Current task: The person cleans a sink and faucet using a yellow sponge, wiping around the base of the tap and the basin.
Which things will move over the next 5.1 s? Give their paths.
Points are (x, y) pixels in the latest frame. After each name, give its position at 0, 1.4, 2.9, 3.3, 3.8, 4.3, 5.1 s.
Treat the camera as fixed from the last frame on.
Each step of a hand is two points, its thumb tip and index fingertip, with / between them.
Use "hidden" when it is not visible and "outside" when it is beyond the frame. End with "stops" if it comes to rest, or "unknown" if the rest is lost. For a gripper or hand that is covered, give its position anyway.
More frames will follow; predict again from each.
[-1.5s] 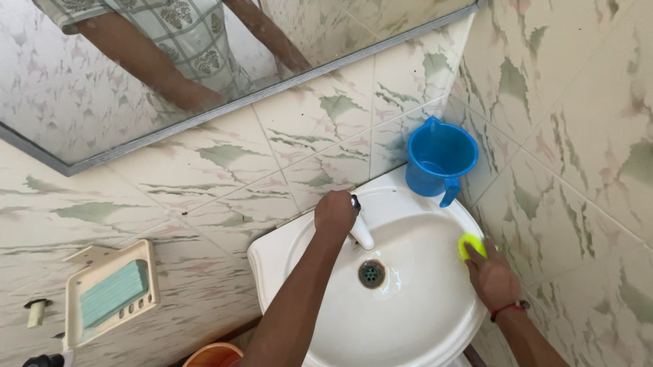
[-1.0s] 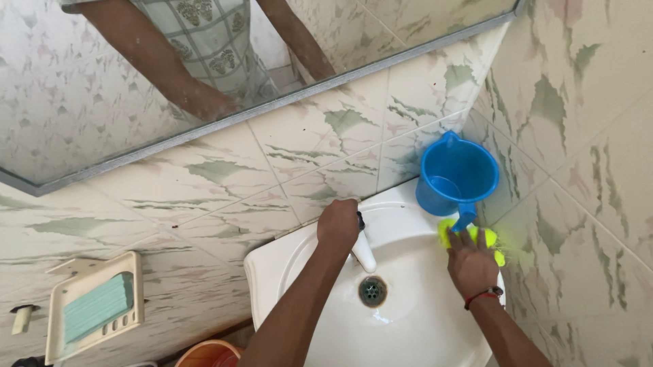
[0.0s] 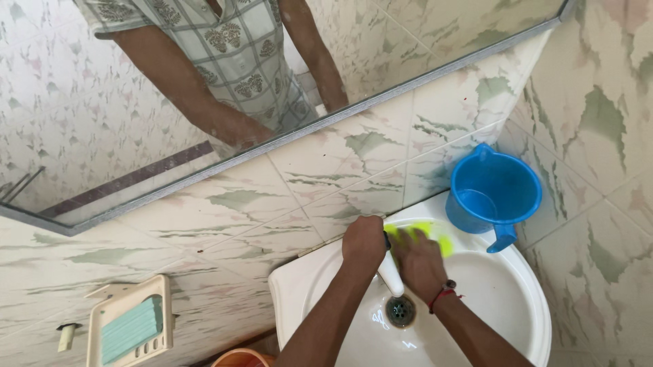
yellow sponge: (420, 236) (503, 271) outside outside outside outside outside
right hand: (413, 247)/(408, 228) (498, 292)/(496, 275) outside outside outside outside (338, 359)/(342, 348)

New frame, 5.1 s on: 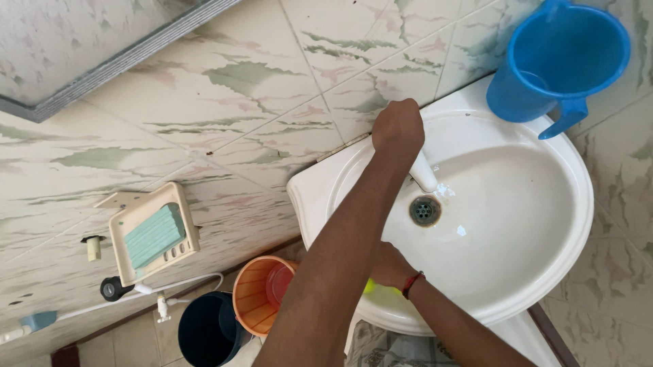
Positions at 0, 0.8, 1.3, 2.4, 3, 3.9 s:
yellow sponge: (371, 286) (459, 266) (440, 297) (520, 179) (501, 185) (461, 243)
right hand: (366, 255)/(370, 246) (432, 283)/(436, 273) (452, 300)/(449, 282) (531, 209)/(514, 193) (520, 192)/(499, 176) (471, 259)/(460, 239)

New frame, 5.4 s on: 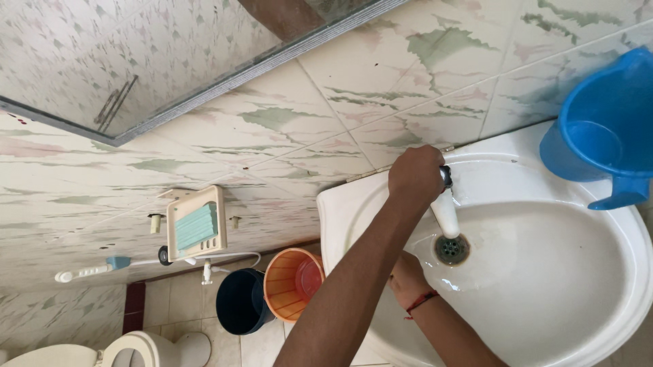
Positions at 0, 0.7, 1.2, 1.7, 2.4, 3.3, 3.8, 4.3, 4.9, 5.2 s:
yellow sponge: hidden (414, 249) (450, 236) (478, 231) (501, 225) (535, 244) (550, 291) (544, 311) (505, 304) (488, 323)
left hand: (437, 181)/(441, 168) (440, 182)/(441, 169) (441, 179)/(441, 167) (440, 177)/(439, 171) (439, 173)/(436, 170) (442, 177)/(437, 169) (437, 169)/(439, 164) stops
right hand: (386, 246)/(381, 246) (413, 234)/(412, 235) (462, 222)/(458, 227) (480, 217)/(474, 217) (517, 214)/(506, 214) (558, 226)/(545, 224) (567, 274)/(559, 268) (559, 299)/(556, 286) (519, 303)/(516, 293) (507, 317)/(503, 307)

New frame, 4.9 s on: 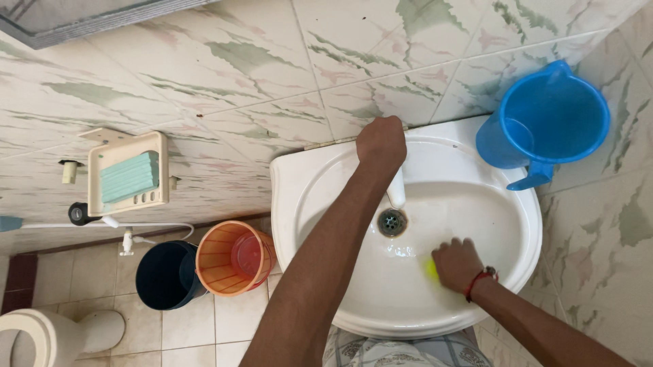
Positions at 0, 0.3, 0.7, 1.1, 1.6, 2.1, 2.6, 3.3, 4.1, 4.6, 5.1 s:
yellow sponge: (433, 268) (418, 284) (389, 302) (411, 286) (391, 283) (353, 296) (348, 305) (347, 279) (397, 226) (399, 227) (391, 236)
left hand: (391, 141)/(392, 137) (391, 144)/(392, 138) (393, 148)/(393, 141) (391, 145)/(392, 138) (397, 149)/(392, 140) (399, 152)/(393, 144) (398, 153)/(392, 149) (397, 151)/(391, 150) (408, 157)/(393, 150) (389, 211)/(376, 199) (401, 230)/(382, 234)
right hand: (443, 266)/(442, 258) (434, 278)/(431, 271) (408, 290)/(403, 282) (413, 288)/(405, 280) (401, 278)/(398, 273) (336, 282)/(333, 266) (333, 284)/(329, 269) (330, 256)/(327, 240) (412, 206)/(394, 209) (387, 210)/(381, 218) (402, 214)/(392, 226)

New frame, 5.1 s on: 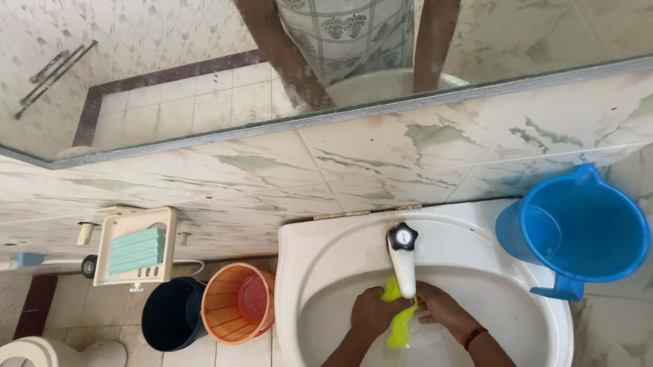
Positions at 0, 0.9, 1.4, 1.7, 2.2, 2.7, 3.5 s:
left hand: (409, 304)/(389, 304) (397, 289)/(392, 295) (407, 326)/(388, 285) (401, 303)/(394, 291) (392, 282)/(411, 294) (400, 283)/(401, 283) (394, 274)/(413, 287)
right hand: (412, 286)/(401, 294) (406, 286)/(396, 286) (403, 277)/(397, 285) (414, 301)/(407, 290) (401, 292)/(405, 283) (408, 305)/(404, 291) (405, 280)/(409, 277)

